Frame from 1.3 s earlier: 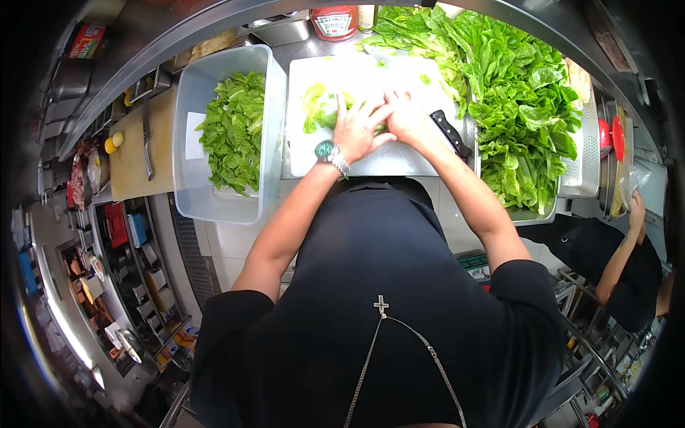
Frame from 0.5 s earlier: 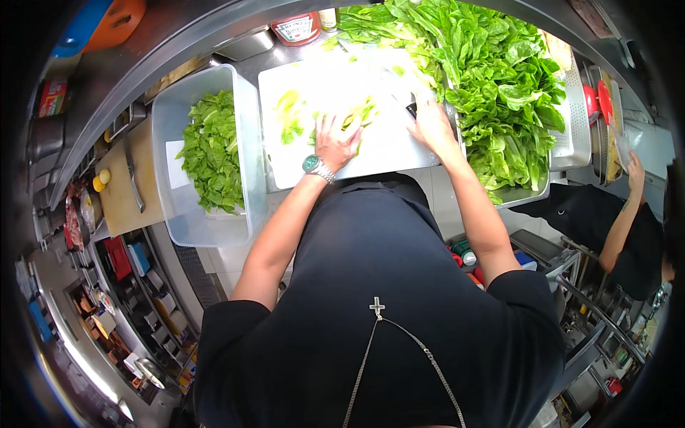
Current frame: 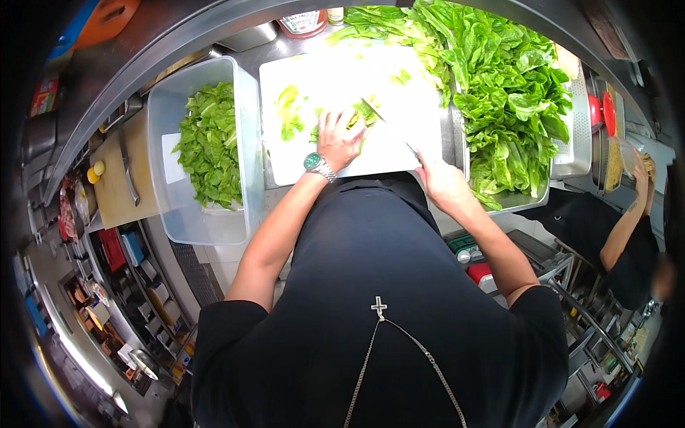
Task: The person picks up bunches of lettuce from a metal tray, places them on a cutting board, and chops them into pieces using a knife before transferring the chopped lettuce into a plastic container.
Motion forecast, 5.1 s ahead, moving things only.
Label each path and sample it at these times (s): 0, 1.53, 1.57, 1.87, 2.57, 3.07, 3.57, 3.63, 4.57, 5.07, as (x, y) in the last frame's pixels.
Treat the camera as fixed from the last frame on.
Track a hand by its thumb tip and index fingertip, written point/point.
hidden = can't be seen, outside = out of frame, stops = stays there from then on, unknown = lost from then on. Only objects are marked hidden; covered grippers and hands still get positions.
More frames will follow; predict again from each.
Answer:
black-handled chef's knife: (398, 133) (383, 134) (383, 134) (378, 138) (371, 130) (364, 144) (362, 125) (360, 135) (398, 102) (408, 95)
left hand: (362, 132)/(364, 123) (356, 130)/(339, 109) (355, 129)/(338, 108) (350, 121)/(343, 110) (358, 143)/(334, 115) (342, 144)/(339, 131) (338, 151)/(329, 135) (334, 150)/(329, 141) (355, 148)/(325, 123) (369, 148)/(342, 109)
right hand: (419, 168)/(421, 151) (417, 183)/(418, 165) (416, 183)/(418, 166) (404, 180)/(406, 165) (398, 174)/(404, 159) (391, 185)/(394, 171) (386, 167)/(392, 153) (393, 179)/(399, 161) (410, 147)/(418, 136) (387, 117)/(395, 93)

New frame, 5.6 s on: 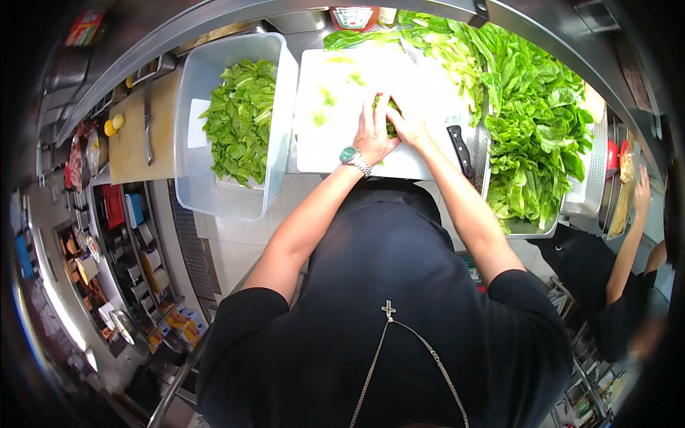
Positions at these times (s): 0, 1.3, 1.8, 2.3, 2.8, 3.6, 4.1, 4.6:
black-handled chef's knife: (442, 106) (442, 106) (442, 106) (442, 106) (442, 106) (442, 106) (443, 110) (421, 133)
pale lettuce leaf pieces: (324, 104) (324, 104) (324, 104) (327, 100) (328, 96) (339, 110) (375, 106) (383, 104)
left hand: (402, 136)/(384, 94) (341, 105)/(327, 86) (253, 113)/(250, 101) (336, 130)/(323, 111) (341, 91)/(329, 86) (348, 110)/(345, 102) (383, 112)/(386, 103) (379, 109)/(381, 102)
right hand: (381, 109)/(381, 91) (378, 153)/(375, 132) (335, 109)/(335, 101) (336, 73)/(336, 59) (347, 101)/(344, 88) (391, 100)/(388, 83) (453, 149)/(458, 127) (437, 180)/(438, 158)

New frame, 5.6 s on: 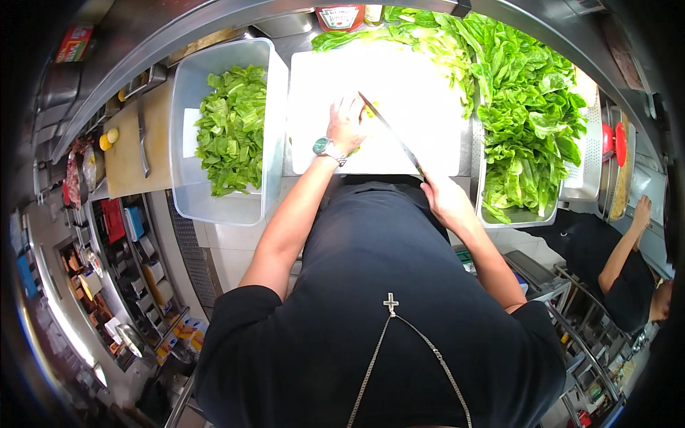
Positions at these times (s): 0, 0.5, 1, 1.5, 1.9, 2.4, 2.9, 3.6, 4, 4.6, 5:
black-handled chef's knife: (402, 146) (396, 124) (430, 129) (432, 126) (430, 124) (407, 146) (411, 112) (407, 112) (404, 110) (410, 117) (410, 117)
pale lettuce leaf pieces: (367, 110) (369, 108) (387, 108) (212, 83) hidden hidden hidden hidden hidden hidden hidden
small green lettuce scrap: (350, 146) (350, 146) (350, 146) (350, 146) (354, 149) (298, 142) hidden hidden hidden hidden hidden
tiny lettuce piece: hidden hidden hidden hidden hidden (153, 118) (153, 118) hidden hidden (178, 122) hidden
left hand: (364, 115)/(364, 104) (370, 118)/(363, 99) (394, 111)/(388, 102) (226, 89)/(211, 75) (350, 156)/(348, 144) (305, 146)/(305, 137) (167, 138)/(159, 131) (160, 115)/(157, 115) (169, 118)/(167, 117) (167, 131)/(159, 114) (231, 108)/(223, 87)
right hand: (424, 186)/(421, 160) (407, 157)/(409, 144) (428, 152)/(433, 144) (429, 152)/(434, 147) (430, 154)/(436, 142) (421, 167)/(420, 151) (424, 142)/(428, 128) (414, 146)/(421, 130) (408, 143)/(417, 127) (523, 175)/(541, 180) (503, 177)/(530, 170)

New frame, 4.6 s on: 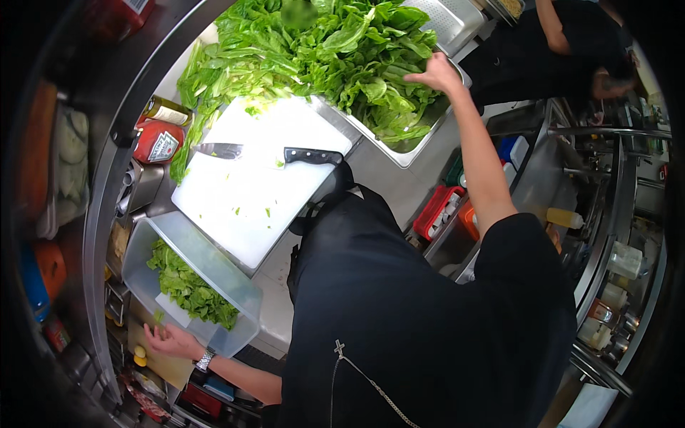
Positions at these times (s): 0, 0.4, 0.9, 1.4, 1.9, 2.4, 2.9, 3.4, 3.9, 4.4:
bunch of long lettuce leaves: (394, 105) (394, 105) (391, 99) (387, 101) (392, 96) (398, 81) (395, 80) (403, 72) stops
left hand: (161, 326)/(146, 322) (166, 287)/(149, 282) (271, 206)/(268, 198) (262, 196)/(260, 187) (264, 189)/(263, 182) (273, 173)/(272, 167) (283, 148)/(281, 139) (281, 145)/(278, 134) (289, 143)/(288, 134) (292, 144)/(290, 136)
right hand: (404, 77)/(424, 61) (393, 96)/(408, 65) (390, 92)/(397, 73) (375, 87)/(386, 73) (380, 92)/(398, 68) (395, 86)/(406, 56) (389, 74)/(414, 49) (389, 60)/(420, 38) stops

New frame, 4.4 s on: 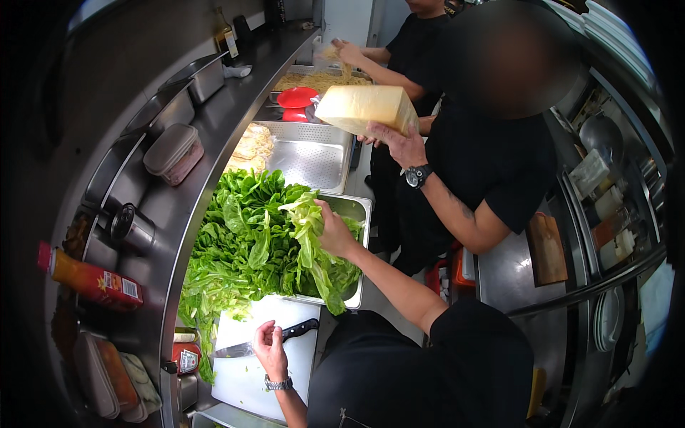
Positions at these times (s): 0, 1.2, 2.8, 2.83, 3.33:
bunch of long lettuce leaves: (314, 242) (316, 243) (315, 235) (313, 235) (322, 221)
right hand: (306, 233)/(314, 201) (307, 233)/(316, 199) (306, 221)/(316, 182) (306, 221)/(316, 182) (316, 203)/(322, 176)

